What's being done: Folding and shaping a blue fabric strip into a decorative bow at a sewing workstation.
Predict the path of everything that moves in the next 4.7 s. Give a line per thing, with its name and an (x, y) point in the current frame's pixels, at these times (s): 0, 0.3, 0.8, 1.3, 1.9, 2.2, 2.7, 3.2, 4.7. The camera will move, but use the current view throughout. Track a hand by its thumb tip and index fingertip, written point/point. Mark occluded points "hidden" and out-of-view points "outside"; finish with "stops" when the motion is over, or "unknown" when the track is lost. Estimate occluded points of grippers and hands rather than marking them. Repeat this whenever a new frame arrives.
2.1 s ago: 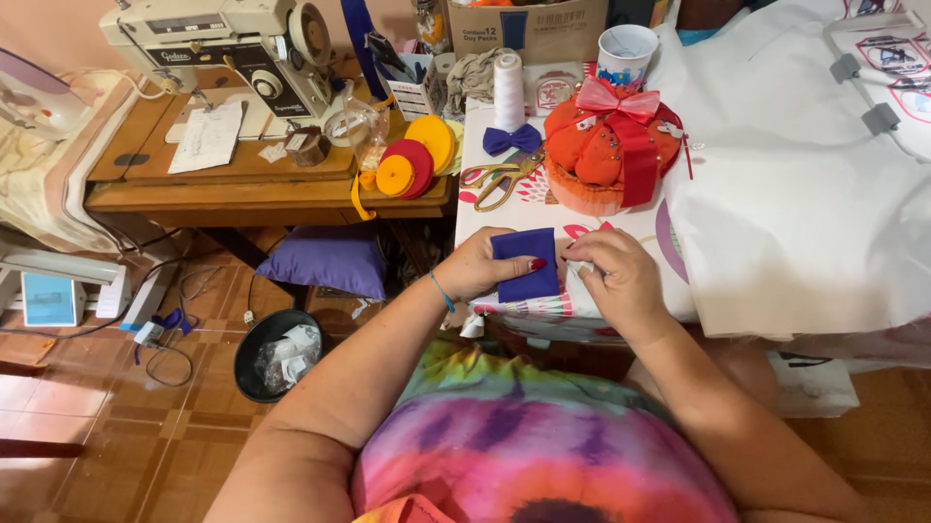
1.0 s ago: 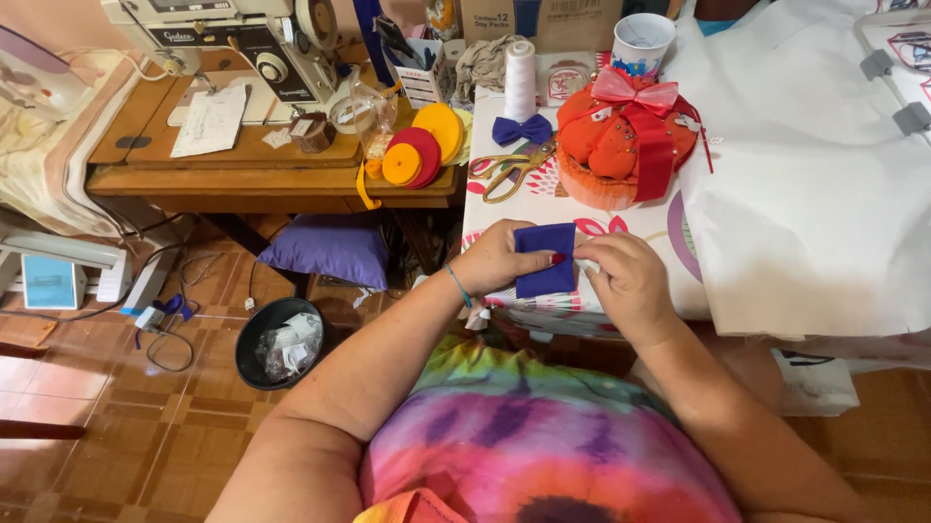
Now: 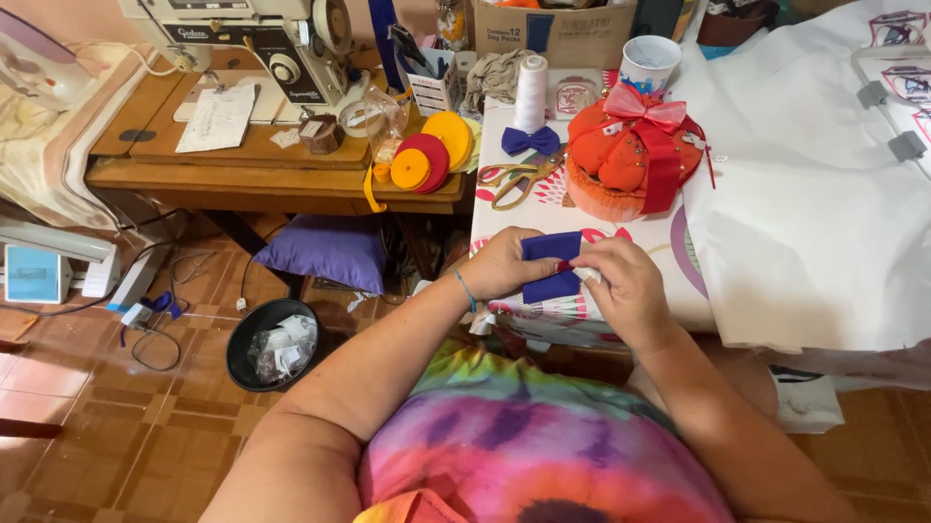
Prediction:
sewing needle with white thread: (570, 264) (610, 269) (759, 243) (594, 262) (578, 260) (575, 263) (579, 260) (577, 267) (577, 272)
right hand: (584, 269)/(575, 260) (624, 267)/(614, 264) (789, 252)/(784, 225) (623, 269)/(604, 259) (599, 267)/(586, 258) (598, 267)/(582, 261) (600, 264)/(586, 258) (595, 269)/(582, 263) (591, 274)/(583, 269)

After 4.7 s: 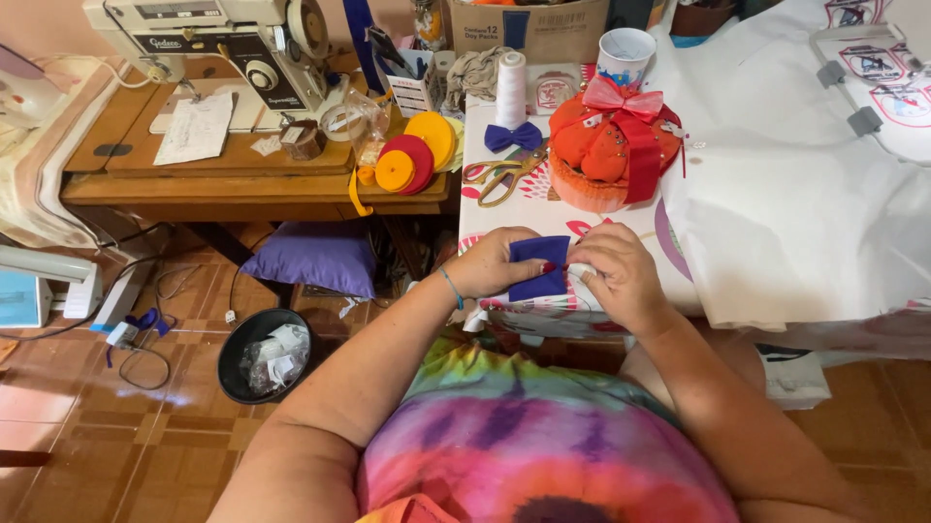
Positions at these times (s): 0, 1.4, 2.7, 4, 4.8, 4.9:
folded blue fabric piece: (538, 267) (468, 250) (471, 258) (497, 307) (504, 324) (501, 322)
left hand: (548, 272)/(550, 260) (483, 246)/(488, 243) (488, 253)/(493, 251) (509, 299)/(517, 299) (521, 323)/(534, 319) (517, 320)/(528, 317)
right hand: (578, 264)/(570, 260) (563, 311)/(555, 296) (550, 340)/(547, 347) (548, 334)/(576, 330) (577, 338)/(598, 328) (585, 342)/(601, 329)

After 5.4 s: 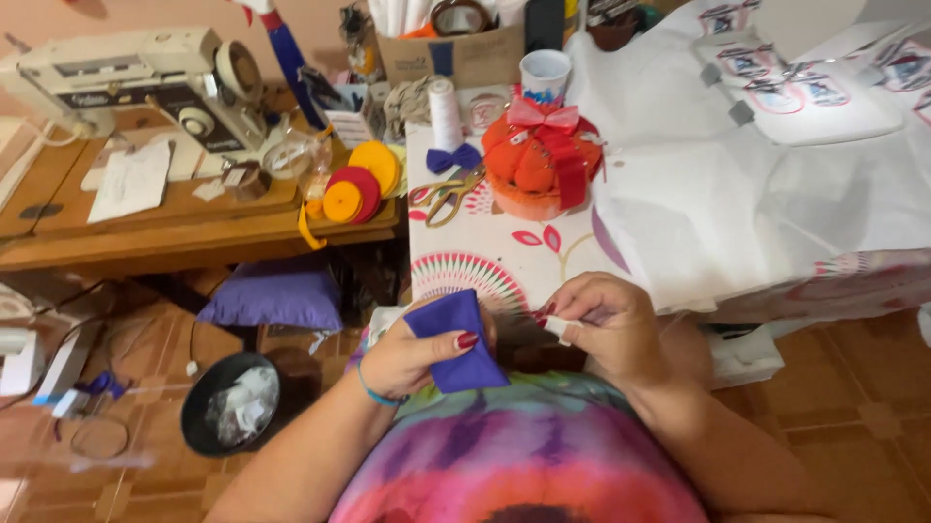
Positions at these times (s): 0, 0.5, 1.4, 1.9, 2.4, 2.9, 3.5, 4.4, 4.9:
folded blue fabric piece: (457, 341) (433, 331) (410, 309) (416, 312) (475, 346) (464, 324) (456, 324) (422, 325) (472, 334)
left hand: (478, 340)/(476, 327) (456, 321)/(457, 316) (423, 301)/(431, 294) (432, 306)/(436, 291) (489, 343)/(496, 323) (479, 315)/(483, 293) (472, 313)/(476, 294) (440, 321)/(441, 300) (481, 330)/(483, 316)
right hand: (548, 327)/(565, 318) (556, 329)/(572, 324) (525, 328)/(515, 333) (537, 316)/(529, 322) (533, 301)/(525, 299) (501, 321)/(503, 328) (513, 351)/(527, 339) (541, 342)/(561, 332) (527, 334)/(516, 318)

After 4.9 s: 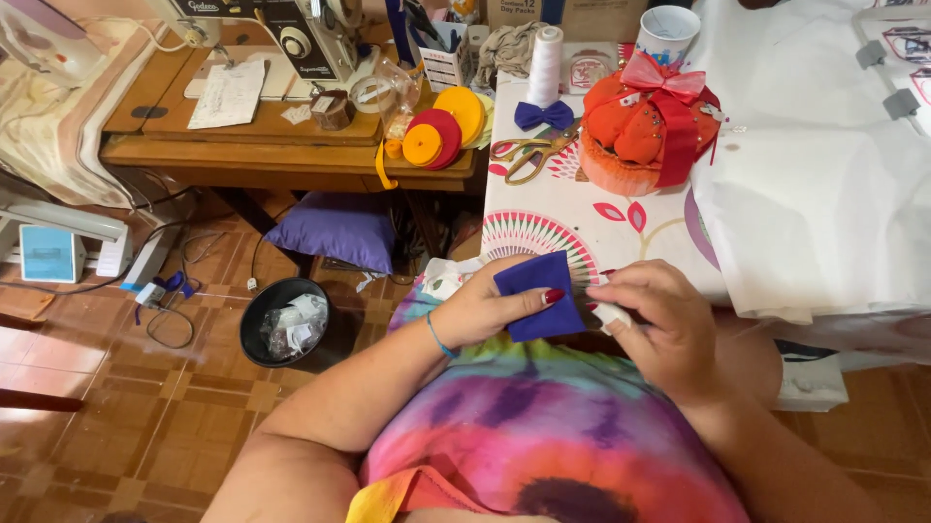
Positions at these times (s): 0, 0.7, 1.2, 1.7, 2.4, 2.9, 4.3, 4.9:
folded blue fabric piece: (541, 296) (544, 297) (546, 299) (548, 311) (549, 315) (556, 309) (549, 311) (548, 321)
sewing needle with white thread: (583, 295) (581, 298) (580, 299) (576, 312) (573, 317) hidden (571, 309) (567, 318)
left hand: (552, 294)/(556, 281) (576, 295)/(578, 284) (556, 298)/(555, 290) (556, 310)/(559, 293) (554, 316)/(557, 299) (553, 318)/(564, 298) (554, 310)/(558, 306) (557, 317)/(559, 318)
right hand: (600, 308)/(593, 289) (655, 307)/(644, 306) (610, 308)/(594, 294) (594, 320)/(586, 307) (588, 333)/(581, 317) (588, 326)/(580, 312) (588, 313)/(578, 303) (585, 318)/(573, 312)

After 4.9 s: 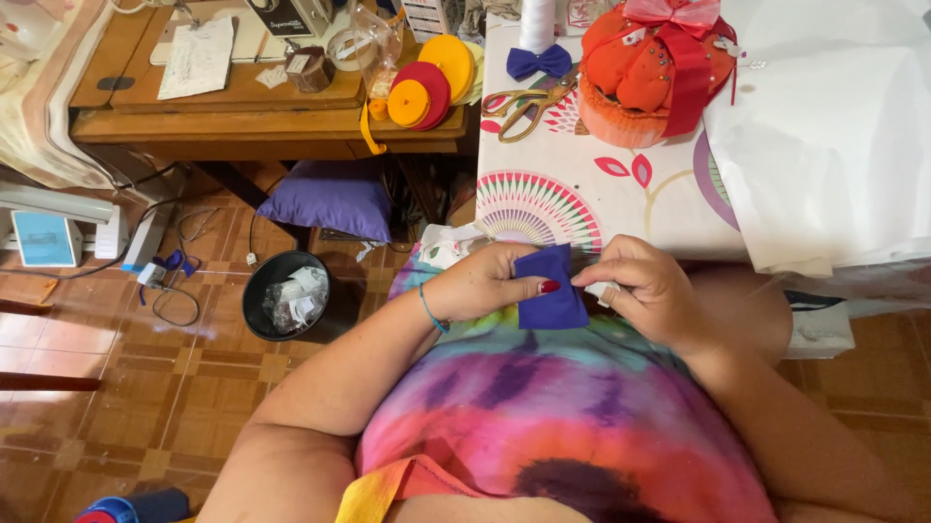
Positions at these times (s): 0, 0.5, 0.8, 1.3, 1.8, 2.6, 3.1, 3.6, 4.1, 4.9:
folded blue fabric piece: (550, 288) (549, 288) (546, 289) (551, 257) (557, 225) (568, 231) (564, 225) (566, 217) (568, 213) (547, 181)
sewing needle with white thread: (570, 283) (568, 282) (564, 286) (571, 251) (576, 223) (580, 229) (575, 220) hidden hidden hidden
left hand: (559, 283)/(562, 284) (557, 288)/(558, 281) (553, 288)/(554, 283) (565, 252)/(564, 252) (568, 223)/(571, 218) (571, 231)/(571, 228) (565, 227)/(569, 221) (568, 218)/(572, 212) (570, 215)/(574, 210) (539, 179)/(543, 187)
right hand: (590, 282)/(576, 277) (589, 283)/(575, 276) (585, 286)/(572, 282) (583, 253)/(575, 246) (590, 232)/(585, 222) (594, 240)/(589, 223) (582, 222)/(580, 212) (572, 263)/(563, 254) (515, 312)/(500, 303) (577, 271)/(571, 259)

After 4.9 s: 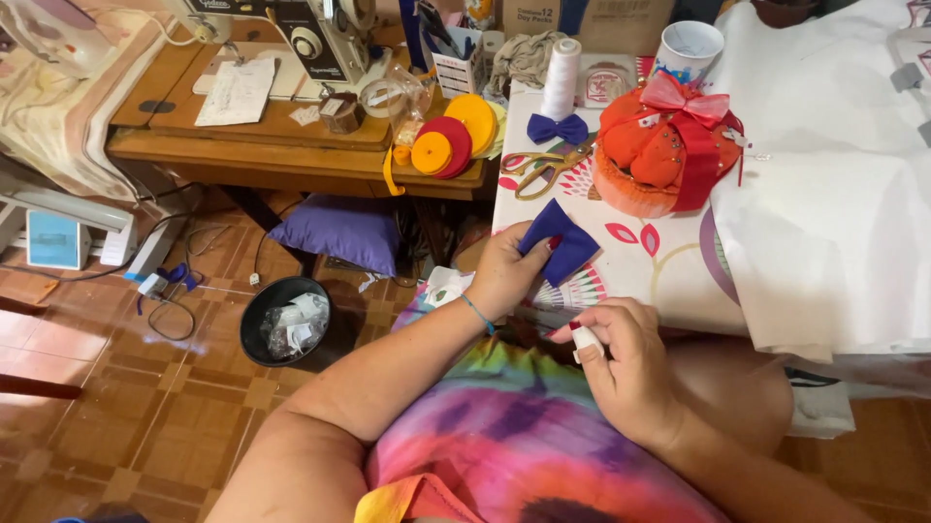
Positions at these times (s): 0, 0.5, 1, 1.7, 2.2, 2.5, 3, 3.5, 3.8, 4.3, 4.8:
folded blue fabric piece: (559, 243) (555, 241) (568, 255) (581, 260) (586, 257) (588, 258) (585, 255) (581, 258) (581, 258) (598, 255) (588, 263)
sewing needle with white thread: hidden hidden hidden hidden hidden hidden (613, 267) (597, 266) stops
left hand: (551, 240)/(554, 248) (548, 235)/(555, 228) (564, 252)/(567, 248) (574, 273)/(580, 258) (580, 278)/(582, 259) (575, 267)/(576, 258) (571, 262)/(572, 261) (566, 263)/(566, 265) (569, 267)/(568, 265) (572, 280)/(584, 267) (575, 264)/(572, 260)
right hand: (584, 336)/(579, 323) (549, 356)/(546, 347) (624, 267)/(616, 253) (606, 260)/(606, 258) (612, 258)/(611, 257) (613, 256)/(609, 256) (640, 275)/(634, 259) (612, 275)/(603, 266) stops

